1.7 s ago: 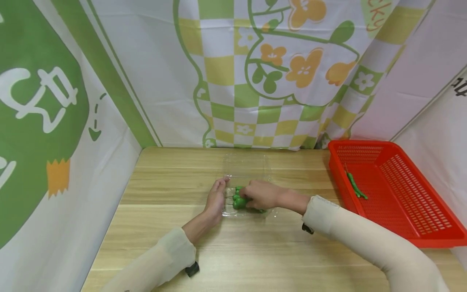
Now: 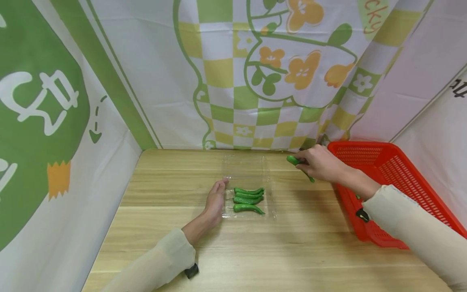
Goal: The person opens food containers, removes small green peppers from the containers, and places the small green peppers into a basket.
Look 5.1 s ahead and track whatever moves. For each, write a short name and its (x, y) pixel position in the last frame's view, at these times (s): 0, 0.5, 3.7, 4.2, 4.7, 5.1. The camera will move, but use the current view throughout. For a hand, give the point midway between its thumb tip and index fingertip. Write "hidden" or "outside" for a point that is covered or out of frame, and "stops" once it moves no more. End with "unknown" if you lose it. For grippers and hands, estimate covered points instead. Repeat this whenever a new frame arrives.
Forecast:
small green pepper: (302, 166) (322, 156) hidden (362, 185) stops
right hand: (288, 166) (308, 155) unknown

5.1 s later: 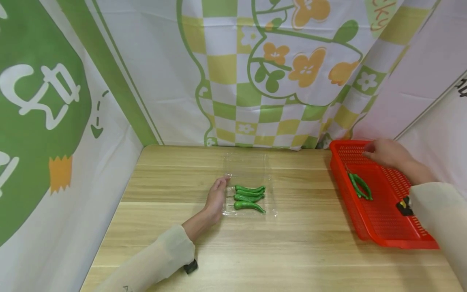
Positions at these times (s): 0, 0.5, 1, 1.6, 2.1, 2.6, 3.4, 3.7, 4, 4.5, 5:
right hand: (356, 153) (328, 151) (302, 156) (285, 165) (270, 176) (255, 188) (241, 202) (239, 205) (237, 207) stops

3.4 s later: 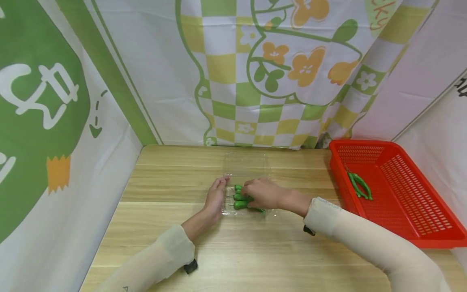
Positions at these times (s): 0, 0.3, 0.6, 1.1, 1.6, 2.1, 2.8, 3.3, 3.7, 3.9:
small green pepper with a thick top: (248, 205) (248, 206) (248, 205) (248, 206) (248, 204) (248, 199) (254, 192) (261, 186) (266, 182) (271, 180)
right hand: (240, 202) (238, 205) (237, 207) (237, 207) (235, 205) (235, 201) (238, 192) (245, 186) (251, 182) (256, 180)

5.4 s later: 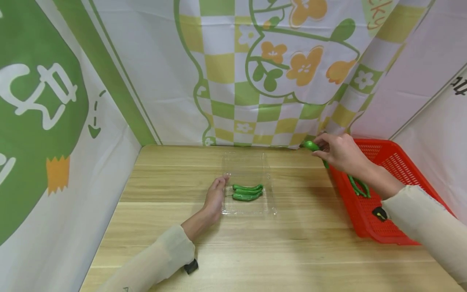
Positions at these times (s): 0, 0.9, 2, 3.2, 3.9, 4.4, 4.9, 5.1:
small green pepper with a thick top: (320, 152) (344, 143) (369, 149) (370, 171) hidden hidden (366, 180) (366, 180)
right hand: (305, 150) (328, 142) (354, 147) (356, 169) unknown

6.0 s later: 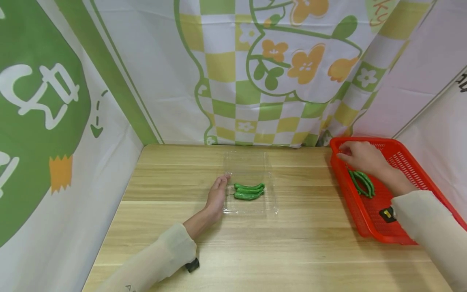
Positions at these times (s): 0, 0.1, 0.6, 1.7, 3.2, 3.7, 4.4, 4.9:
right hand: (329, 153) (324, 153) (300, 156) (264, 174) (241, 200) (239, 200) (240, 197) (244, 198)

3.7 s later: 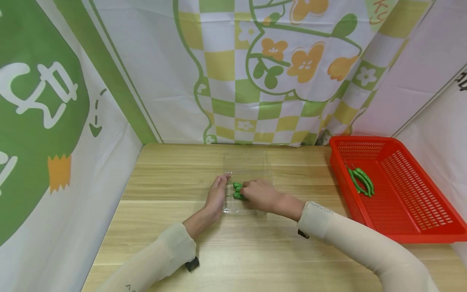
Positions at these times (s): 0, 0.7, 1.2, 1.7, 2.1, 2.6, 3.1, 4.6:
small green pepper: (247, 197) (249, 198) (250, 198) (250, 198) (253, 192) (259, 182) (272, 172) (343, 148)
right hand: (239, 199) (240, 196) (244, 197) (241, 197) (243, 190) (248, 181) (261, 172) (330, 145)

